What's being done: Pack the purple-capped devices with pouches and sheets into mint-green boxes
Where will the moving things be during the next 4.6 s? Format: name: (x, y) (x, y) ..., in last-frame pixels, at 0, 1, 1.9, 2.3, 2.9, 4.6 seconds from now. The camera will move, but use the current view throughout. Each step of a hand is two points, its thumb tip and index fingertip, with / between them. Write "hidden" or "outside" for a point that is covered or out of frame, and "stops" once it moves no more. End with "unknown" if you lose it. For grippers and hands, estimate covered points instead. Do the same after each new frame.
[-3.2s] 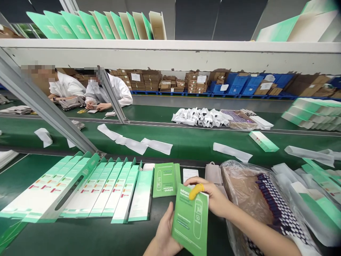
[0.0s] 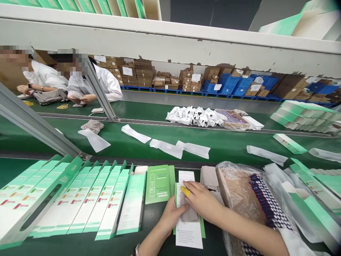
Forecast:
green instruction booklet: (202, 226) (199, 210) (208, 229) (200, 220) (199, 219) hidden
white paper sheet: (189, 228) (185, 207) (193, 225) (185, 233) (185, 220) hidden
grey cloth pouch: (189, 206) (188, 208) (195, 225) (194, 211) hidden hidden
device in white sleeve: (193, 149) (207, 173) (198, 190) (181, 207) (178, 216) hidden
mint-green box: (19, 181) (19, 181) (19, 181) (19, 181) (19, 181) (104, 205)
left hand: (192, 205)/(189, 198) (187, 207)/(186, 195) (195, 224)/(195, 208) (189, 202)/(190, 194) (177, 192)/(184, 191) (108, 212)/(103, 187)
right hand: (188, 198)/(181, 190) (212, 135)/(213, 147) (203, 182)/(204, 170) (194, 193)/(194, 179) (187, 197)/(187, 183) unknown

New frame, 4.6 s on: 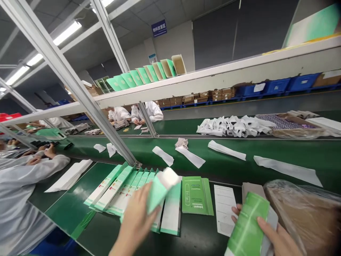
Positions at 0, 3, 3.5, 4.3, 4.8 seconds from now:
device in white sleeve: hidden hidden (193, 229) (201, 226) (195, 230)
mint-green box: (156, 193) hidden outside outside outside
bundle of grey pouches: (182, 143) (230, 161) outside stops

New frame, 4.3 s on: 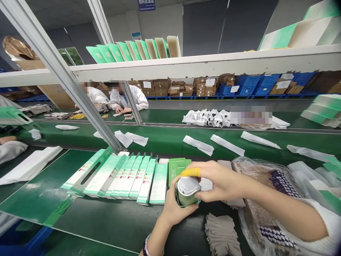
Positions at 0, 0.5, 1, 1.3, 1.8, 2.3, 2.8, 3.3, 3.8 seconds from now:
device in white sleeve: (188, 186) (182, 192) (184, 200) (187, 201) (199, 201) (201, 202) (200, 201) hidden hidden
mint-green box: (185, 206) (183, 205) (188, 193) (190, 196) (200, 201) (202, 202) (204, 198) (202, 197) (206, 201)
small purple battery pack: hidden hidden hidden hidden hidden (252, 171) (239, 179) (223, 188) (205, 198)
left hand: (196, 205)/(184, 181) (196, 206)/(182, 178) (199, 208)/(184, 184) (200, 207)/(186, 186) (207, 208)/(197, 190) (210, 212)/(199, 191) (213, 210)/(205, 191) (208, 205)/(205, 191) (203, 199)/(202, 190)
right hand: (199, 194)/(182, 184) (193, 196)/(180, 185) (197, 214)/(188, 202) (196, 218)/(191, 210) (280, 178)/(276, 178) (261, 178)/(257, 172) (217, 211)/(208, 211) (206, 212)/(200, 209) (212, 201)/(206, 186)

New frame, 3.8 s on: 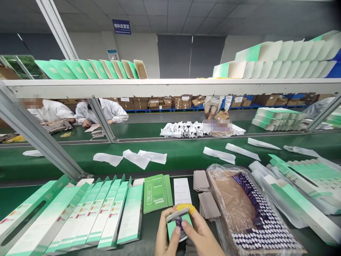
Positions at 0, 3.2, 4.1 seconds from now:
mint-green box: (179, 225) (210, 139) (223, 142)
green instruction booklet: (155, 193) (155, 193) (149, 238)
white paper sheet: (182, 191) (182, 191) (179, 184)
left hand: (175, 223)/(176, 211) (165, 217)/(168, 205) (140, 207)/(147, 204)
right hand: (185, 222)/(179, 205) (204, 144)/(205, 143) (193, 193)/(184, 189)

